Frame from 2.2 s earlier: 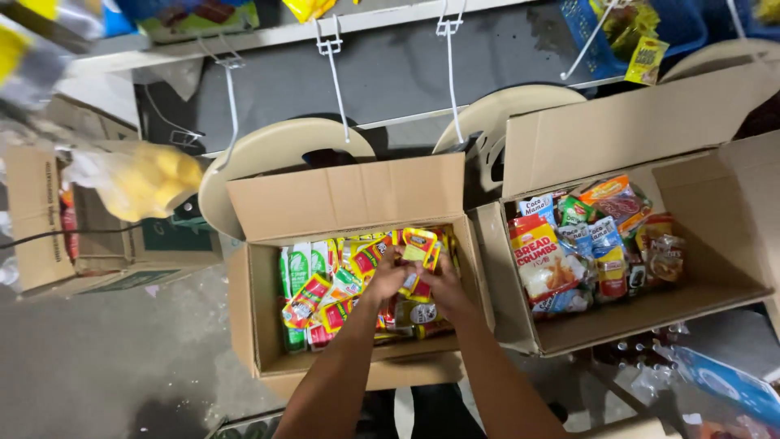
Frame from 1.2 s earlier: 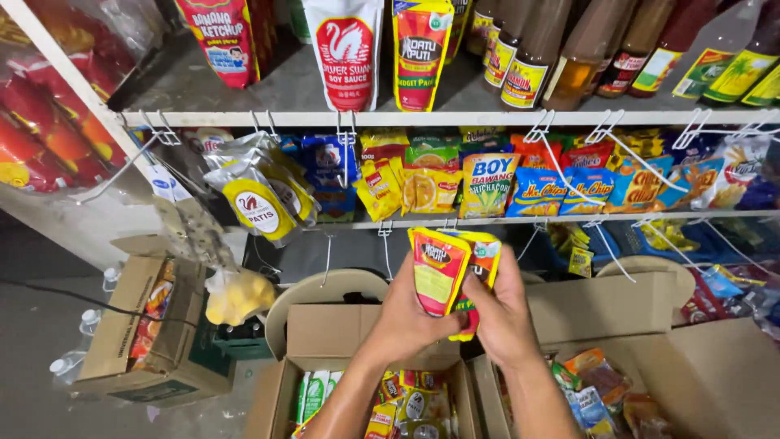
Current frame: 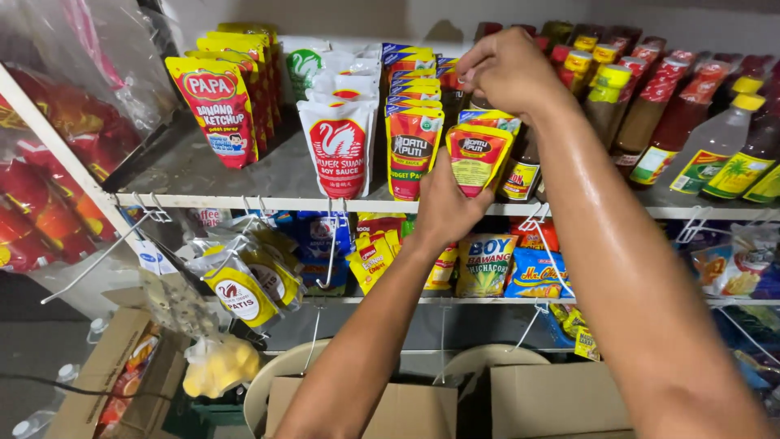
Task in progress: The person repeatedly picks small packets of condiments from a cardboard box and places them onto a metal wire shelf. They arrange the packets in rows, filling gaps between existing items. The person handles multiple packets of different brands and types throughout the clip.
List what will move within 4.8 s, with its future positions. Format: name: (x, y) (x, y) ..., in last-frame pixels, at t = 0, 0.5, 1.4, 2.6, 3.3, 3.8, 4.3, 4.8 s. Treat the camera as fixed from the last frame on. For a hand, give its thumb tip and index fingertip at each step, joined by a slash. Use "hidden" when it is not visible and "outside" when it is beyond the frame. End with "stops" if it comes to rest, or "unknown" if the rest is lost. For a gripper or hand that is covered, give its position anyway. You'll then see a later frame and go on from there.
red and yellow Datu Puti pouch: (490, 121) (484, 119) (480, 119) (476, 119) (462, 112) (453, 119) stops
red and yellow Datu Puti pouch: (475, 159) (481, 161) (478, 159) (485, 207) (495, 215) (486, 198) (477, 218) (484, 252)
left hand: (487, 187)/(462, 156) (488, 190)/(463, 158) (485, 193)/(460, 162) (484, 216)/(461, 186) (490, 222)/(468, 193) (480, 217)/(461, 183) (461, 245)/(514, 237) (490, 296)/(494, 262)
right hand: (467, 75)/(457, 69) (452, 78)/(451, 62) (452, 76)/(456, 61) (487, 98)/(478, 72) (467, 92)/(459, 70) (486, 142)/(477, 130) (499, 180)/(486, 165) (486, 227)/(488, 211)

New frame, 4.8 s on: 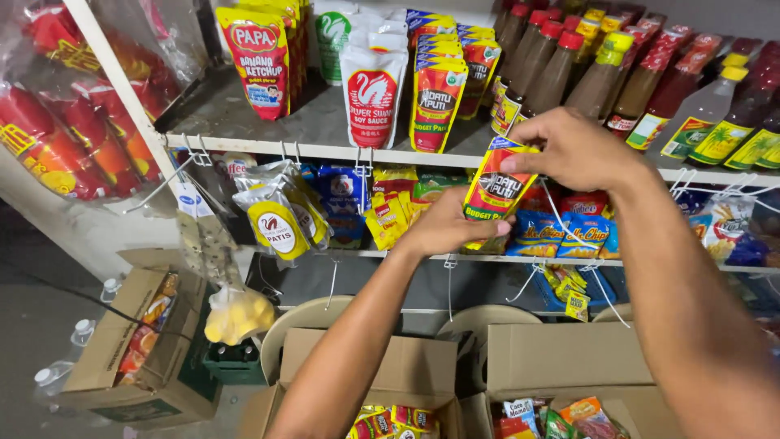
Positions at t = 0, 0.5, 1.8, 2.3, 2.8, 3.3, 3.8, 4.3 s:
red and yellow Datu Puti pouch: (500, 185) (495, 90) (472, 100) (470, 96) hidden hidden hidden hidden
left hand: (504, 222)/(508, 197) (496, 187)/(493, 162) (486, 196)/(481, 173) (483, 192)/(480, 167) unknown
right hand: (503, 162)/(505, 150) (500, 67)/(502, 50) (485, 73)/(476, 51) (489, 75)/(487, 60) (520, 275)/(510, 303) (433, 435)/outside outside (370, 435)/(361, 438)

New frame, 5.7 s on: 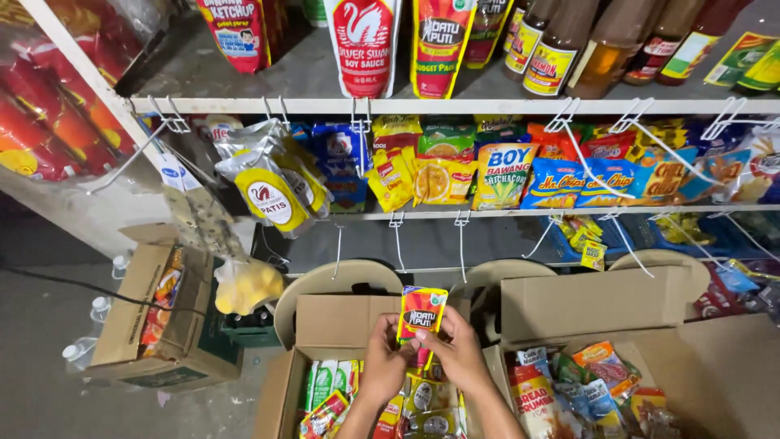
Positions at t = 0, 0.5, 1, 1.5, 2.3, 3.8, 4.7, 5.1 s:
red and yellow Datu Puti pouch: (422, 320) (465, 213) (526, 35) (520, 15) (515, 15) hidden hidden hidden
red and yellow Datu Puti pouch: (436, 375) (436, 375) (436, 375) (436, 375) (436, 375) (436, 375) (434, 381) (419, 386)
left hand: (418, 340)/(410, 324) (453, 229)/(442, 218) (505, 64)/(489, 35) (512, 77)/(503, 60) (494, 92)/(496, 79) (427, 409)/(419, 377) (419, 388)/(412, 377) (409, 390)/(408, 391)
right hand: (419, 332)/(423, 310) (464, 228)/(476, 202) (523, 54)/(546, 27) (518, 60)/(545, 16) (506, 76)/(505, 66) (426, 378)/(401, 390) (440, 395)/(442, 390) (423, 379)/(422, 371)

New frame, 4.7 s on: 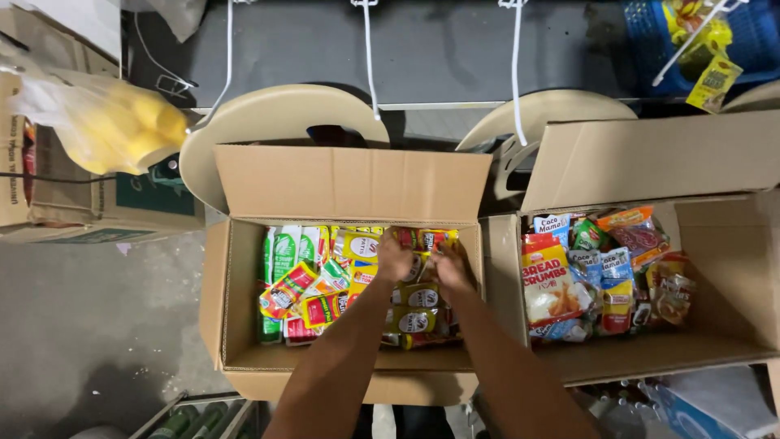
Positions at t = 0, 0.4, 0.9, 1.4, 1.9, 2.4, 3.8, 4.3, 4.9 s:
red and yellow Datu Puti pouch: (427, 241) (406, 259) (412, 313) (493, 337) hidden hidden hidden hidden hidden
left hand: (407, 247)/(399, 233) (393, 256)/(393, 253) (409, 320)/(397, 281) (482, 349)/(486, 307) unknown
right hand: (433, 252)/(435, 244) (411, 250)/(411, 239) (425, 293)/(421, 284) (513, 335)/(512, 294) unknown

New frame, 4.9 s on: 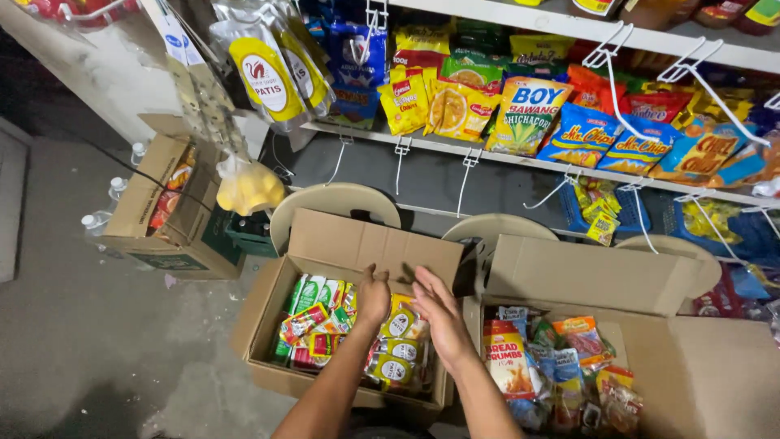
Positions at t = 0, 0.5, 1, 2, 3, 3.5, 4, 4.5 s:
yellow and silver Patis pouch: (394, 370) (394, 370) (394, 370) (401, 372) (392, 320) (361, 298) (326, 258) (300, 200)
left hand: (386, 273)/(378, 260) (395, 297)/(407, 274) (361, 380)/(362, 356) (385, 366)/(372, 357) (388, 339)/(389, 319) (358, 304)/(360, 286) (309, 213)/(314, 209) (237, 128)/(255, 124)
right hand: (424, 290)/(414, 273) (415, 322)/(402, 316) (401, 372)/(368, 376) (413, 376)/(414, 371) (406, 304)/(403, 296) (367, 270)/(365, 264) (324, 219)/(322, 213) (271, 140)/(269, 134)

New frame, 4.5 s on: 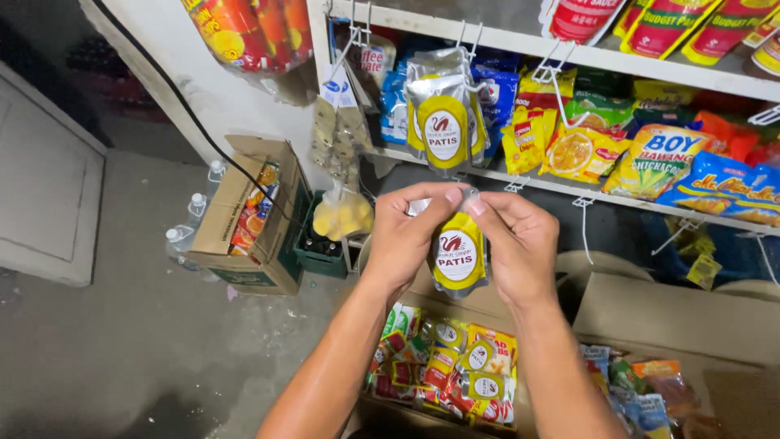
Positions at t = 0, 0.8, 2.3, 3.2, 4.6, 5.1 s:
yellow and silver Patis pouch: (457, 251) (446, 151) (431, 187) stops
left hand: (454, 193)/(467, 189) (460, 75)/(466, 61) (376, 293)/(354, 277) (415, 429)/(407, 414) (447, 348)/(433, 328) (453, 345)/(449, 342)
right hand: (475, 203)/(470, 195) (471, 86)/(461, 83) (422, 303)/(425, 304) outside/(436, 436) (455, 356)/(460, 356) (463, 332)/(467, 324)

